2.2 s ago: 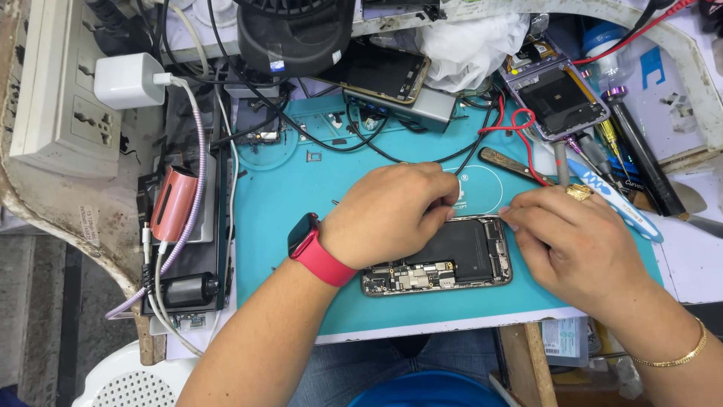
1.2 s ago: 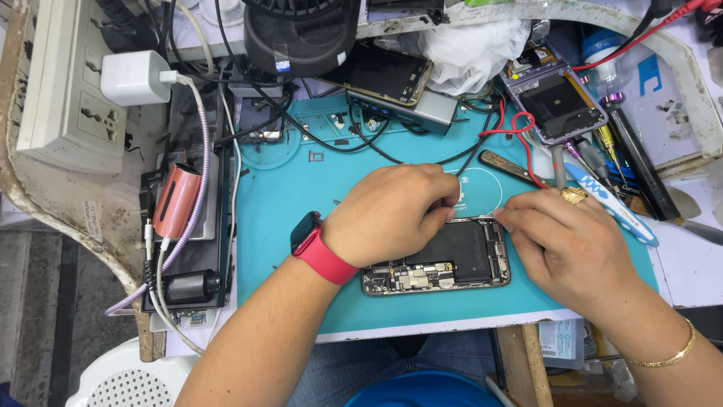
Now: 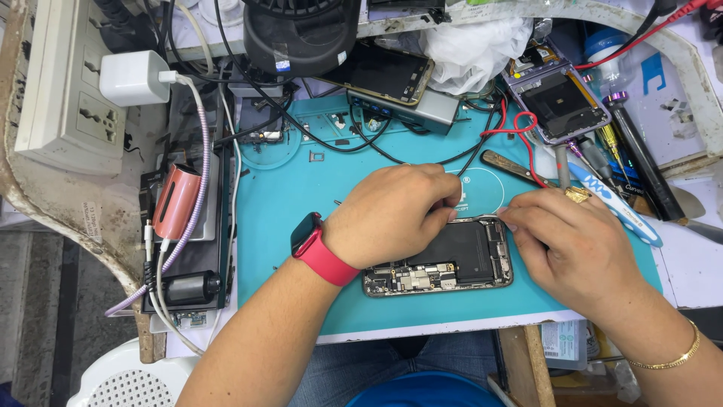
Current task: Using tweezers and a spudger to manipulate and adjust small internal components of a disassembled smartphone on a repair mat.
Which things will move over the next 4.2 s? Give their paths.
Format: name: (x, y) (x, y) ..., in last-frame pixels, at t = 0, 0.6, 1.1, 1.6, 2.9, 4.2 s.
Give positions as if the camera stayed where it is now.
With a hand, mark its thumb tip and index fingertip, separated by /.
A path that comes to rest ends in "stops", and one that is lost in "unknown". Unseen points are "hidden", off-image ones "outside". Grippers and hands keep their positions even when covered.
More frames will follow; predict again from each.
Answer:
left hand: (449, 211)/(445, 212) (449, 210)/(445, 211) (450, 210)/(447, 212) (449, 210)/(446, 212) (450, 210)/(447, 212) (414, 217)/(412, 224)
right hand: (518, 218)/(503, 216) (519, 218)/(502, 217) (520, 218)/(502, 217) (519, 218)/(503, 217) (519, 219)/(505, 217) (537, 206)/(530, 195)

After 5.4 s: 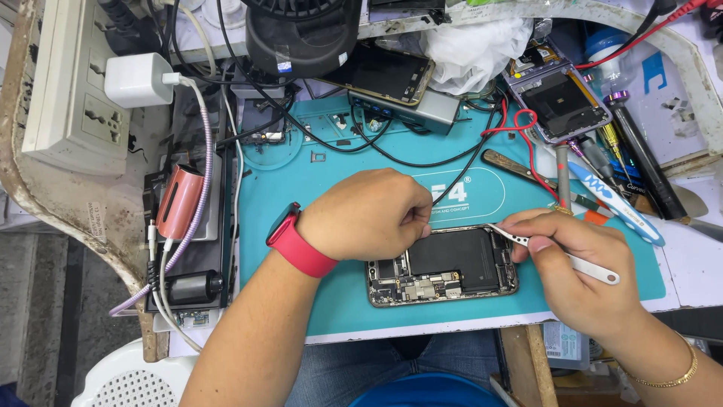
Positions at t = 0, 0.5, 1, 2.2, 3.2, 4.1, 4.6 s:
white metal tweezers: (556, 254) (552, 255) (550, 257) outside hidden hidden hidden
right hand: (538, 234)/(511, 235) (531, 237)/(505, 236) (531, 240)/(503, 238) outside/(720, 250) (693, 366)/(681, 293) (673, 343)/(659, 331) (675, 355)/(654, 327)

